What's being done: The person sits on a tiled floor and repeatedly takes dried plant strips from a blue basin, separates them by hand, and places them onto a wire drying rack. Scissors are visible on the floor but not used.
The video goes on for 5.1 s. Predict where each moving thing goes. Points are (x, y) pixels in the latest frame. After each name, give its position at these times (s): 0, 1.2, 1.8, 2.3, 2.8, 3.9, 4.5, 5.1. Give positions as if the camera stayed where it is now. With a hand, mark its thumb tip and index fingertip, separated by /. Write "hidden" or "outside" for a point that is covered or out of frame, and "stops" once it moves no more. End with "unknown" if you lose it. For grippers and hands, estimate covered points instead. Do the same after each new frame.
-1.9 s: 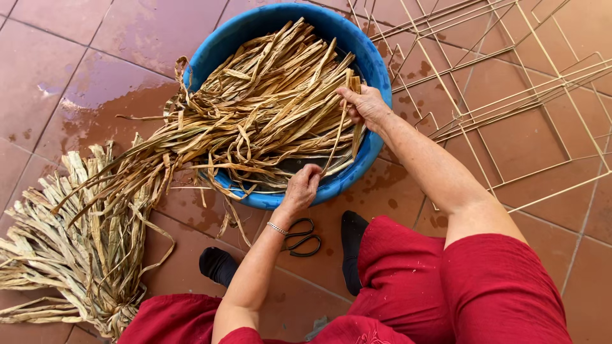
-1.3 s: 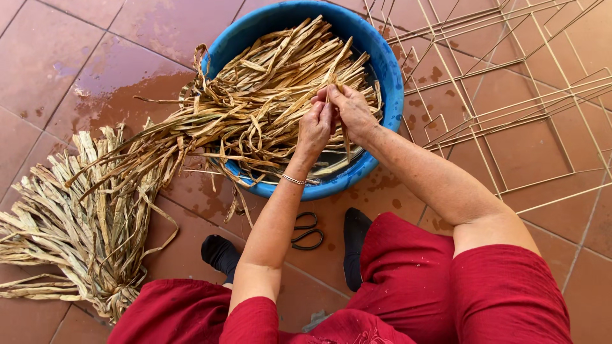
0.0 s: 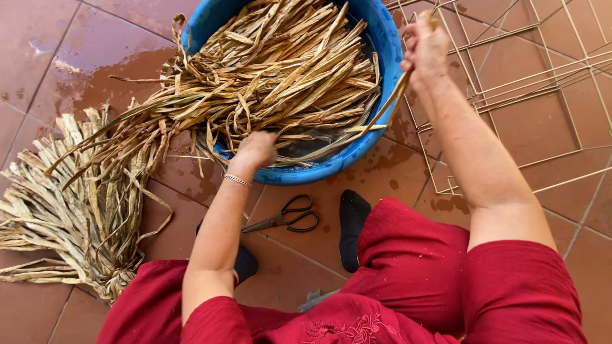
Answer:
bunch of tan plant strips: (397, 93) (355, 101) (349, 84) (400, 82) (406, 83) (369, 138) (394, 116) (400, 100)
single tan plant strip: hidden hidden hidden hidden hidden hidden (288, 115) (222, 95)
left hand: (266, 147)/(275, 139) (329, 106)/(330, 90) (340, 84)/(341, 90) (337, 143)/(334, 147) (281, 146)/(281, 145) (326, 98)/(333, 105) (278, 128)/(281, 128) (201, 71)/(211, 72)
right hand: (420, 14)/(412, 27) (340, 58)/(343, 51) (354, 27)/(344, 36) outside outside (324, 93)/(325, 92) (387, 41)/(392, 43) (395, 28)/(408, 23)

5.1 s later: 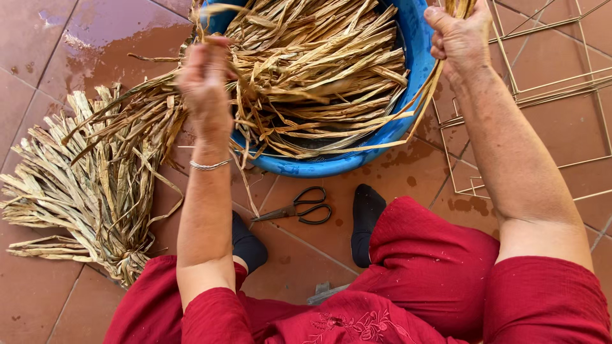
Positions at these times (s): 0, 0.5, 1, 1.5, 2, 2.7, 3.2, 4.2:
bunch of tan plant strips: (427, 91) (402, 111) (420, 97) (414, 109) (393, 106) (406, 68) (439, 87) (412, 118)
single tan plant strip: (239, 76) (194, 64) (214, 59) hidden hidden hidden hidden hidden
left hand: (218, 49)/(229, 50) (41, 6)/outside (149, 26)/(157, 29) (338, 97)/(339, 93) (369, 64)/(378, 71) (384, 98)/(380, 99) (306, 146)/(307, 146) (353, 88)/(354, 91)
right hand: (430, 10)/(445, 5) (384, 35)/(380, 44) (419, 19)/(411, 31) (410, 38)/(404, 49) (380, 42)/(369, 46) outside outside/(507, 9) (384, 61)/(391, 63)

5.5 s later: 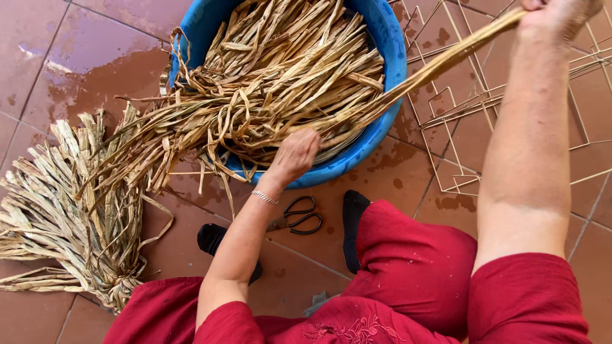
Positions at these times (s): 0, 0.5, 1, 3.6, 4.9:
bunch of tan plant strips: (426, 73) (451, 85) (474, 96) (425, 89) (362, 123)
left hand: (318, 138)/(314, 142) (260, 144)/(264, 134) (320, 125)/(323, 119) (293, 159)/(289, 158) (337, 82)/(346, 77)

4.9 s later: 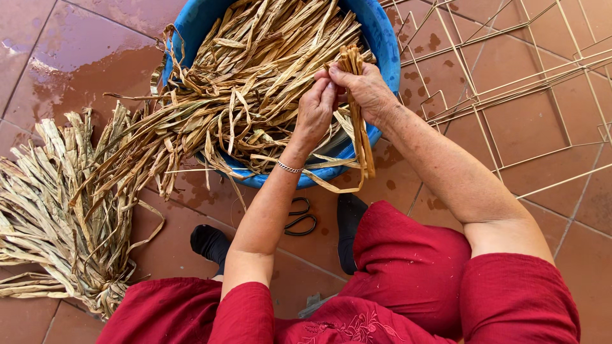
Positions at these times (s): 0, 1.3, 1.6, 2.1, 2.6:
bunch of tan plant strips: (359, 124) hidden (396, 107) (391, 110) (379, 109)
single tan plant strip: hidden (264, 91) (220, 73) (209, 129) (167, 156)
left hand: (334, 84)/(342, 78) (253, 79)/(264, 82) (164, 71)/(183, 64) (198, 112)/(191, 110) (213, 130)/(215, 122)

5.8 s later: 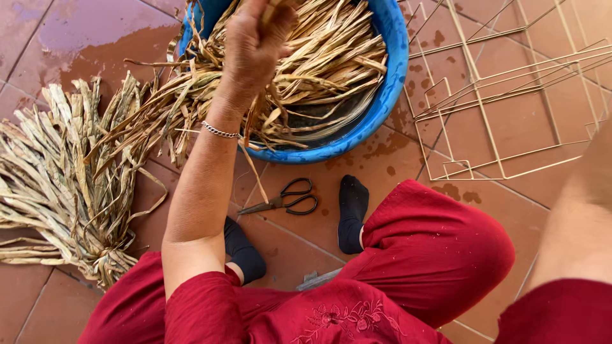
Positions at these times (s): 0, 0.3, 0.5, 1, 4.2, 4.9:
bunch of tan plant strips: (270, 14) (351, 62) (339, 84) hidden outside (526, 70)
left hand: (286, 18)/(292, 6) (289, 98)/(289, 80) (293, 126)/(296, 105) (283, 106)/(293, 96) (334, 96)/(336, 75) (293, 133)/(296, 122)

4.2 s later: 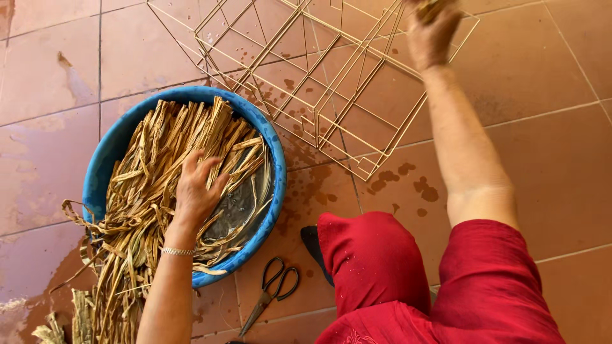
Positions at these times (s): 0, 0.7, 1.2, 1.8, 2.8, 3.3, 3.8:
bunch of tan plant strips: (430, 10) (342, 58) (340, 70) (366, 62) stops
left hand: (227, 176)/(218, 161) (229, 221)/(226, 211) (224, 220)/(222, 212) (234, 223)/(234, 218) (243, 224)/(244, 219) (260, 193)/(255, 186) (249, 188)/(254, 185)
right hand: (395, 4)/outside (286, 112)/(296, 108) (311, 123)/(295, 115) (320, 176)/(316, 170) (346, 117)/(348, 108) (281, 152)/(280, 154) (267, 171)/(266, 178)

